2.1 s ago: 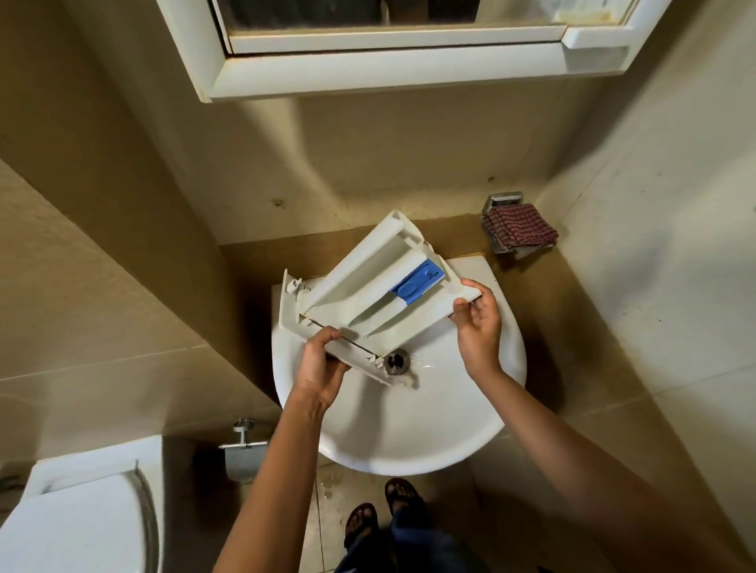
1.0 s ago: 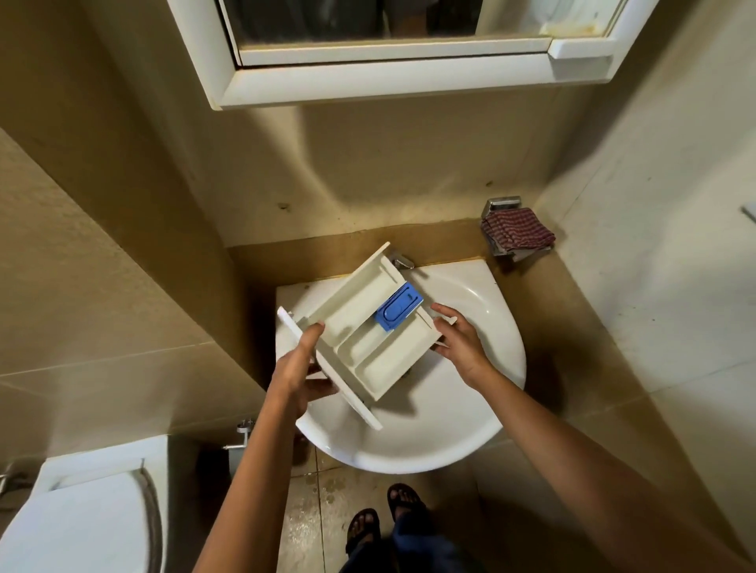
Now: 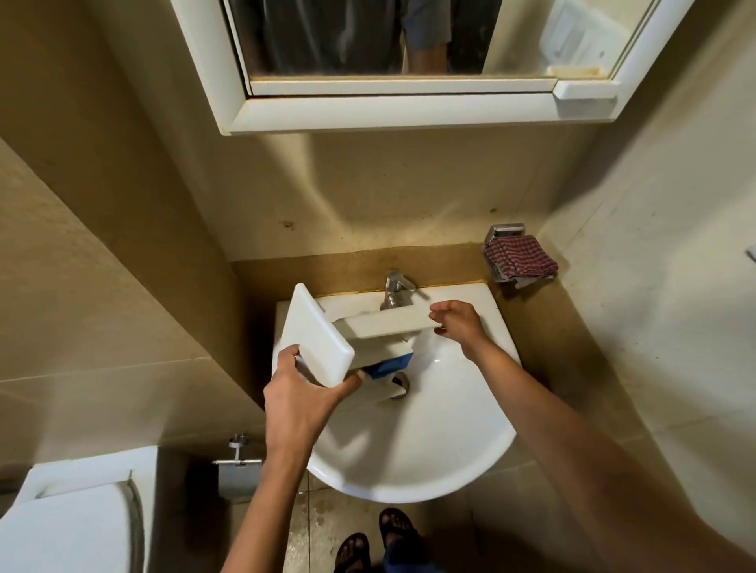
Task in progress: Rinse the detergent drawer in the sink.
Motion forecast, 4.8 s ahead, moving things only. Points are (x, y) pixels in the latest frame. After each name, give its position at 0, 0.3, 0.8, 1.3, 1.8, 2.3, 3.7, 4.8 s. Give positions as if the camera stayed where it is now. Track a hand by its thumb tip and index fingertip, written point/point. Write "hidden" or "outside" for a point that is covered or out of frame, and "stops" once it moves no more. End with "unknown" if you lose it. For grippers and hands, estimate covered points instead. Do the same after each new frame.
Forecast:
white detergent drawer with blue insert: (360, 337) (374, 395) (398, 395) (401, 395) (399, 377) (375, 373) (388, 393) (369, 386)
left hand: (358, 371)/(300, 343) (324, 353)/(323, 380) (329, 350)/(364, 388) (329, 353)/(365, 392) (345, 364)/(330, 401) (369, 376)/(356, 377) (375, 404)/(367, 401) (355, 393)/(345, 392)
right hand: (435, 316)/(429, 311) (431, 339)/(421, 338) (445, 306)/(418, 331) (446, 347)/(447, 352) (421, 371)/(440, 383) (400, 398)/(413, 396) (357, 359)/(348, 350) (419, 373)/(406, 365)

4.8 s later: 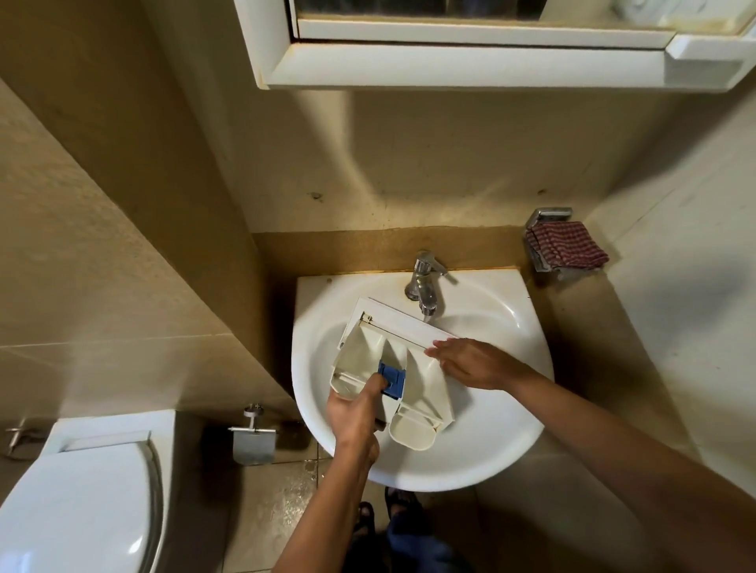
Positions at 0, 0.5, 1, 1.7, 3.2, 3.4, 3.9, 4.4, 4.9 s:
white detergent drawer with blue insert: (393, 372) (386, 375) (388, 378) (380, 368) (398, 369) (403, 376) (410, 396) (396, 379) (363, 339)
left hand: (381, 381)/(370, 377) (374, 369)/(360, 367) (378, 374)/(372, 375) (366, 371)/(355, 371) (399, 374)/(378, 368) (401, 380)/(386, 376) (391, 380)/(385, 381) (381, 379)/(370, 374) (362, 347)/(338, 334)
right hand: (445, 361)/(430, 351) (450, 355)/(409, 340) (439, 357)/(398, 338) (455, 354)/(426, 346) (424, 345)/(406, 328) (422, 353)/(411, 332) (420, 342)/(407, 320) (442, 361)/(415, 334) (460, 366)/(422, 343)

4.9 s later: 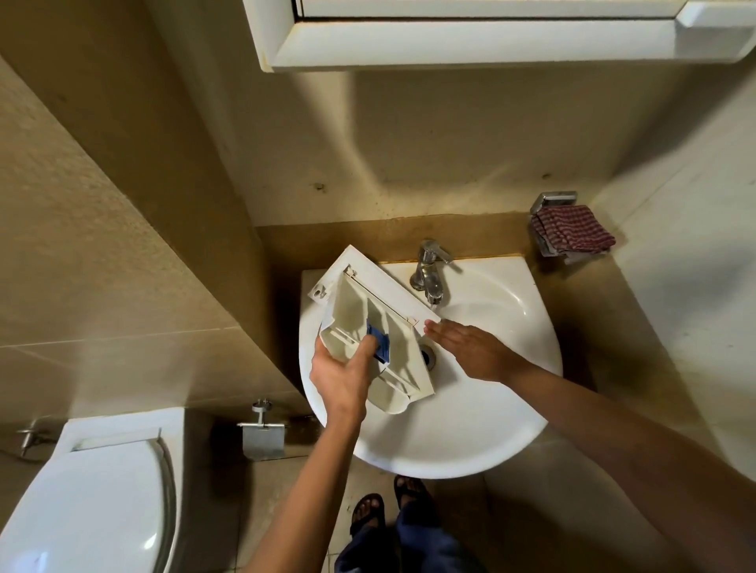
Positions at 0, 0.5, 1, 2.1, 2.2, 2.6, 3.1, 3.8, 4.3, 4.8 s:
white detergent drawer with blue insert: (372, 328) (379, 329) (385, 332) (393, 336) (392, 335) (393, 335) (400, 339) (426, 377) (389, 359) (405, 361)
left hand: (372, 336)/(347, 324) (374, 335)/(354, 328) (379, 341)/(360, 335) (401, 353)/(370, 342) (398, 352)/(368, 342) (397, 356)/(369, 345) (405, 353)/(379, 341) (422, 376)/(402, 360) (395, 337)/(376, 318) (432, 343)/(409, 310)
right hand: (468, 354)/(429, 332) (472, 354)/(430, 323) (456, 354)/(436, 323) (436, 355)/(422, 318) (436, 354)/(420, 322) (431, 328)/(421, 313) (441, 320)/(425, 319) (446, 327)/(414, 311) (436, 330)/(414, 312) (423, 342)/(408, 329)

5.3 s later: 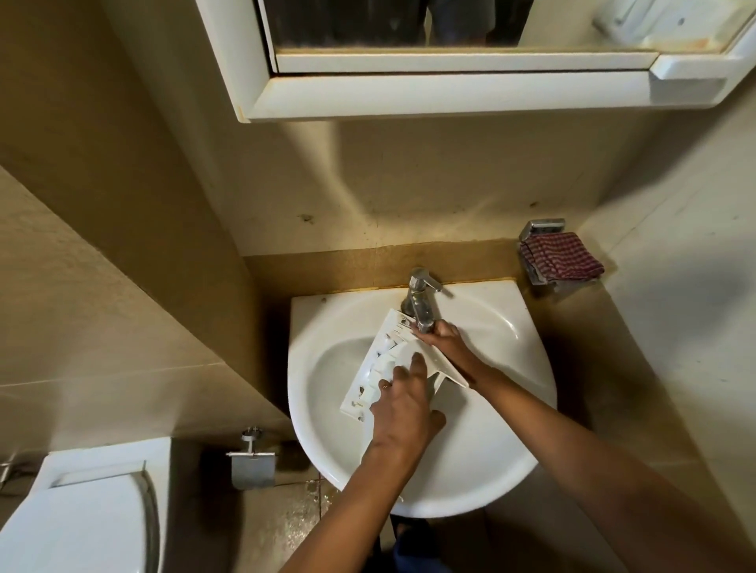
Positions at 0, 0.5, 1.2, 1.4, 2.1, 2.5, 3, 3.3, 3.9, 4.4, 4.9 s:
white detergent drawer with blue insert: (398, 372) (397, 372) (396, 374) (396, 375) (397, 378) (398, 408) (408, 415) (406, 411) (411, 392) stops
left hand: (438, 417)/(417, 357) (435, 413)/(414, 360) (435, 412)/(412, 357) (435, 415)/(411, 358) (437, 410)/(411, 374) (425, 402)/(399, 369) (433, 407)/(409, 364) (446, 416)/(421, 373) (457, 418)/(437, 373) (452, 418)/(431, 372) (449, 417)/(426, 371)
right hand: (414, 342)/(419, 340) (428, 353)/(414, 339) (418, 346)/(408, 340) (439, 364)/(423, 347) (456, 378)/(424, 349) (438, 369)/(406, 336) (449, 377)/(417, 347) (444, 354)/(434, 342) (426, 350)/(425, 337) (420, 349)/(431, 338) (417, 352)/(418, 338)

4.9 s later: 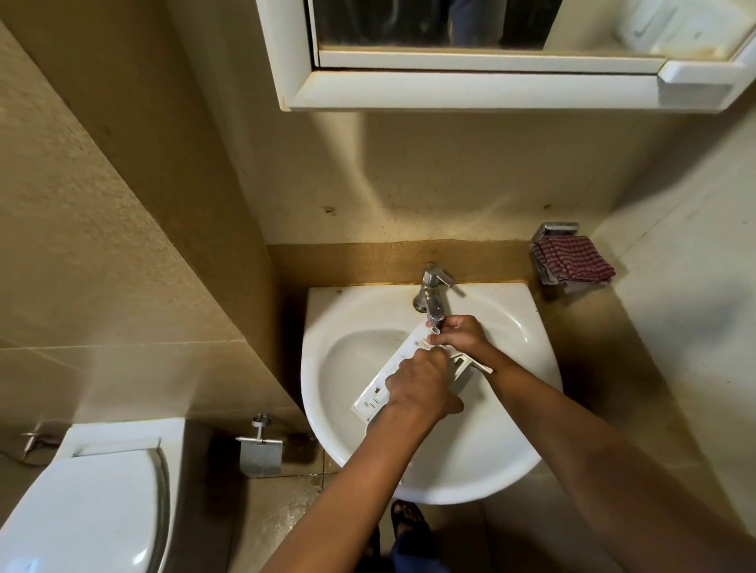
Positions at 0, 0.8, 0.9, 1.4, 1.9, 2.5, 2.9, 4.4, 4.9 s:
white detergent drawer with blue insert: (415, 383) (395, 390) (390, 392) (389, 365) (417, 332) (385, 314) (373, 315) (384, 334) (401, 316)
left hand: (455, 403)/(435, 360) (380, 371)/(368, 359) (368, 376)/(359, 367) (348, 405)/(337, 377) (384, 358)/(356, 321) (388, 366)/(371, 331) (373, 348)/(352, 325) (337, 376)/(340, 342) (357, 334)/(363, 324)
right hand: (427, 346)/(428, 332) (442, 315)/(432, 332) (432, 326)/(422, 347) (435, 315)/(424, 314) (456, 296)/(440, 260) (400, 306)/(375, 295) (401, 307)/(370, 289) (484, 325)/(484, 306) (553, 276)/(570, 259)

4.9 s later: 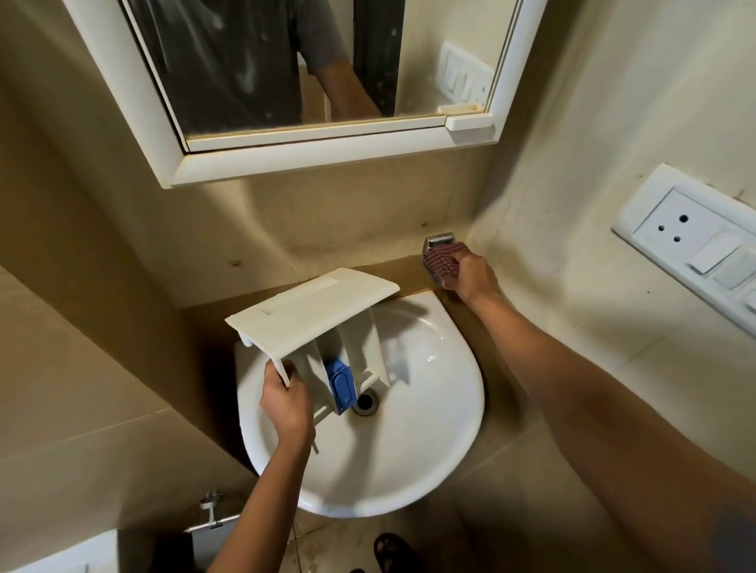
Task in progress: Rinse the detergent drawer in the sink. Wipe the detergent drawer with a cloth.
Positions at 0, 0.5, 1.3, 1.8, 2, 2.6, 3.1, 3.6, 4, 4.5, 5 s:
white detergent drawer with blue insert: (321, 343) (314, 344) (272, 461) outside outside hidden hidden hidden hidden hidden hidden
red checkered cloth: (445, 261) (448, 261) (364, 344) outside outside hidden hidden hidden hidden hidden hidden
left hand: (283, 369)/(288, 359) (276, 367)/(279, 359) (222, 496)/(236, 487) outside unknown
right hand: (440, 278)/(450, 261) (465, 245)/(463, 247) (369, 286)/(368, 299) (115, 532)/(129, 553) outside unknown

